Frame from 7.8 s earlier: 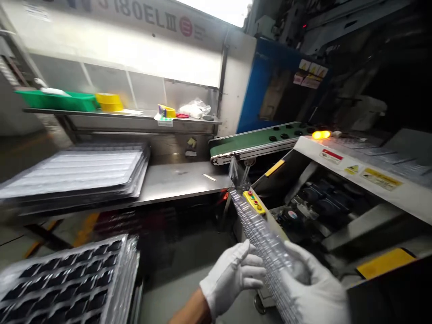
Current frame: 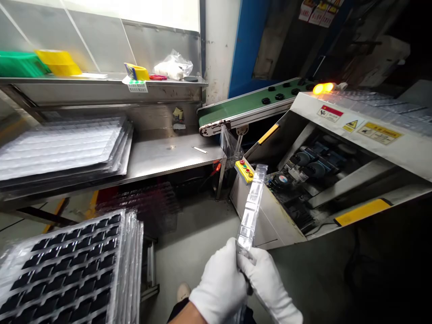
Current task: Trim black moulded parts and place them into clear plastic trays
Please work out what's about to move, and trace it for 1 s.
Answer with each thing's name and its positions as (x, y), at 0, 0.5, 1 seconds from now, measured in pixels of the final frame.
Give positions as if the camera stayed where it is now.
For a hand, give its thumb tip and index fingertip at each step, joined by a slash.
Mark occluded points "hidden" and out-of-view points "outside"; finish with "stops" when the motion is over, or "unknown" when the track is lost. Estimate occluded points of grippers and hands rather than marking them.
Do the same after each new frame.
clear plastic tray: (247, 232) (244, 244) (243, 240)
left hand: (247, 268)/(245, 260) (229, 280)/(240, 273) (225, 271)/(237, 262)
right hand: (234, 251)/(242, 265) (234, 259)/(239, 266) (221, 289)/(217, 268)

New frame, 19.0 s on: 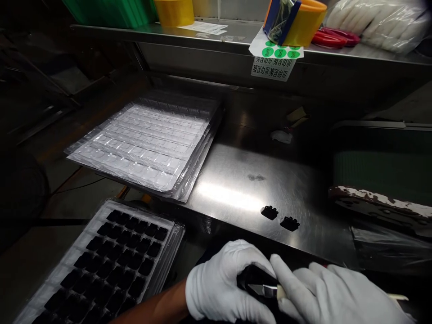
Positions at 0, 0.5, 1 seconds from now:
white-handled trimming knife: (303, 234) (297, 223) (292, 216)
black moulded part: (257, 282) (259, 264) (236, 248)
left hand: outside/(278, 290) outside/(275, 269) (262, 318)/(257, 246)

